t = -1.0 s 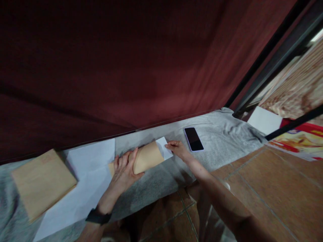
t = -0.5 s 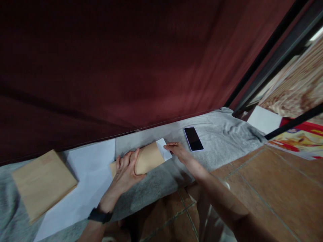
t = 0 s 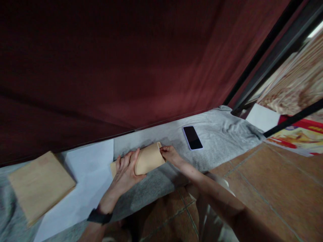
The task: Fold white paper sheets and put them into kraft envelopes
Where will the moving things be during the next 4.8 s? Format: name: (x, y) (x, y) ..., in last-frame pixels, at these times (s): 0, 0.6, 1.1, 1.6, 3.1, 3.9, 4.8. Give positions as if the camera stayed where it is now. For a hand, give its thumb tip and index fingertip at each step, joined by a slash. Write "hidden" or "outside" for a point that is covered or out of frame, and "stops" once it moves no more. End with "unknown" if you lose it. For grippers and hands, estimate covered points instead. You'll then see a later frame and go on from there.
kraft envelope: (141, 161) (141, 160) (141, 159) (150, 134) (146, 148) (145, 149) (146, 152)
left hand: (143, 172)/(138, 150) (143, 171)/(138, 150) (144, 170)/(139, 150) (142, 157)/(129, 147) (145, 173)/(153, 163) (165, 181)/(158, 165) (166, 179)/(161, 164)
right hand: (159, 153)/(157, 156) (160, 152)/(159, 153) (158, 150)/(159, 147) (163, 147)/(163, 146) (158, 168)/(150, 162) (153, 164)/(149, 157) (143, 153)/(140, 147)

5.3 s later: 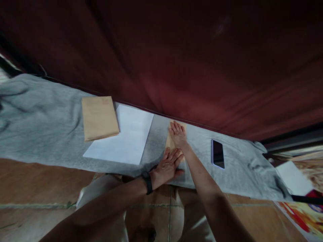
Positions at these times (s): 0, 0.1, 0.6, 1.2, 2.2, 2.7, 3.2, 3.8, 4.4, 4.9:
left hand: (184, 172)/(183, 157) (184, 172)/(183, 156) (176, 171)/(180, 159) (178, 135)/(179, 129) (180, 161)/(184, 152) (177, 157)/(182, 154) (173, 153)/(176, 152) (171, 155)/(177, 153) (170, 160)/(175, 149) (172, 160)/(171, 147)
right hand: (171, 130)/(171, 124) (170, 133)/(170, 126) (175, 151)/(169, 147) (184, 150)/(180, 151) (190, 143)/(185, 142) (187, 149)/(183, 149) (183, 156)/(181, 158) (181, 153)/(177, 151) (171, 163)/(173, 149) (178, 165)/(181, 152)

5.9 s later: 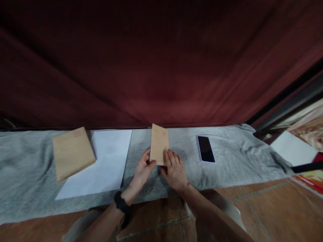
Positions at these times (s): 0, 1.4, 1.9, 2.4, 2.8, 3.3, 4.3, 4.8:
kraft envelope: (159, 145) (160, 153) (160, 154) (160, 154) (161, 153) (162, 153) (168, 141) (180, 143)
left hand: (156, 161)/(153, 149) (152, 168)/(147, 166) (166, 148)/(166, 140) (167, 151)/(170, 142) (168, 171)/(173, 160) (162, 178)/(165, 166) (166, 155)/(161, 151) (177, 160)/(174, 152)
right hand: (163, 168)/(165, 151) (169, 169)/(168, 170) (170, 169)/(168, 170) (169, 167)/(169, 169) (172, 163)/(172, 166) (170, 155)/(174, 162) (177, 152)/(178, 150) (191, 157)/(190, 149)

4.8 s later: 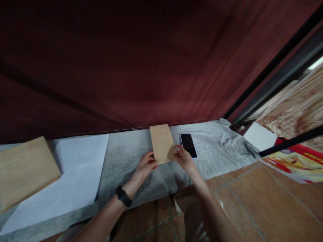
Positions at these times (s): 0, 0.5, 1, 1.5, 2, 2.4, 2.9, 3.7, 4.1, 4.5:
kraft envelope: (163, 143) (170, 145) (169, 147) (169, 147) (170, 146) stops
left hand: (159, 162)/(157, 154) (165, 164)/(165, 154) (165, 166)/(164, 156) (164, 167)/(165, 158) (164, 171)/(170, 167) (169, 177)/(174, 170) (168, 179)/(174, 170) (143, 162)/(145, 152) (125, 150)/(124, 141) (79, 146)/(77, 141)
right hand: (174, 156)/(173, 148) (173, 155)/(170, 152) (168, 155)/(165, 153) (169, 154)/(164, 152) (170, 156)/(165, 153) (170, 156)/(166, 152) (171, 157)/(168, 150) (166, 153)/(164, 151) (137, 163)/(138, 162) (111, 168)/(110, 161)

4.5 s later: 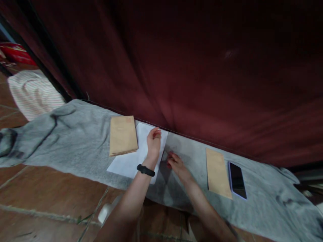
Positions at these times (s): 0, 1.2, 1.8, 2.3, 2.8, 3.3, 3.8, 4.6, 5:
white paper sheet: (141, 152) (141, 153) (185, 163) stops
left hand: (160, 134)/(159, 129) (142, 129)/(141, 127) (167, 136)/(166, 134) (185, 155)/(188, 153) (186, 167)/(191, 162) (189, 172)/(192, 165) (191, 173)/(192, 164) (193, 178)/(198, 172) (194, 179)/(198, 173)
right hand: (168, 160)/(167, 154) (158, 156)/(157, 154) (202, 167)/(201, 168) (202, 171)/(202, 172) (202, 170)/(199, 168) (202, 170)/(200, 167) (204, 171)/(201, 163) stops

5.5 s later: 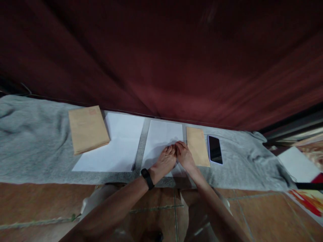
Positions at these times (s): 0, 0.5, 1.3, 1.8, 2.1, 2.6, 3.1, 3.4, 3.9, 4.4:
left hand: (172, 158)/(177, 150) (168, 154)/(171, 143) (162, 149)/(162, 137) (167, 147)/(169, 139) (165, 143)/(166, 134) (170, 134)/(170, 127) (171, 135)/(170, 128) (171, 144)/(173, 135) (173, 165)/(176, 154) (162, 154)/(166, 147)
right hand: (178, 148)/(173, 144) (172, 145)/(169, 138) (170, 146)/(171, 137) (171, 146)/(170, 137) (170, 146)/(170, 137) (169, 146)/(170, 137) (174, 144)/(172, 137) (174, 144)/(172, 137) (176, 145)/(172, 136) (167, 145)/(167, 137)

